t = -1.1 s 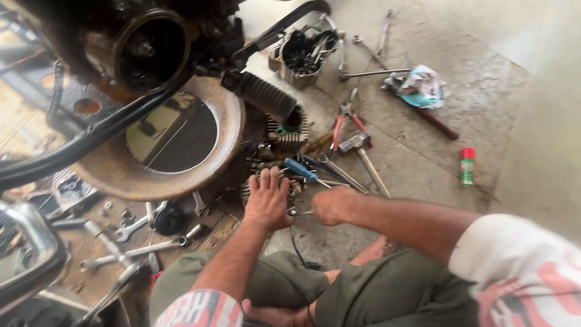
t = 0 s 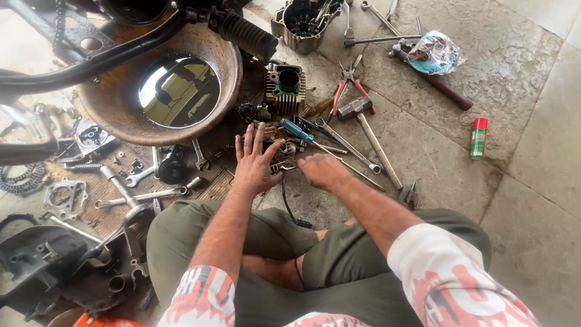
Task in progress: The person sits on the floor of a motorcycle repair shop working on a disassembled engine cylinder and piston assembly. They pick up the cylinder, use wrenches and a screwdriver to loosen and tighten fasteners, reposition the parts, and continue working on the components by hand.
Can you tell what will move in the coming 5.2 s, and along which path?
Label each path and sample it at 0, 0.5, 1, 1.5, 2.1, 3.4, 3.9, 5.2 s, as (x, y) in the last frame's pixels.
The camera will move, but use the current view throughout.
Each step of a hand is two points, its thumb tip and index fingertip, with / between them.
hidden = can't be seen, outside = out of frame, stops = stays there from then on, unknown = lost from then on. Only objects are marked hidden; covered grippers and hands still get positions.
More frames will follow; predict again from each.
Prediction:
right hand: (310, 168)/(307, 166) (308, 173)/(310, 173) (308, 169)/(305, 167) (299, 180)/(303, 176) (298, 178)/(301, 176) (297, 173)/(297, 173) (294, 175)/(294, 172) (289, 177)/(291, 174)

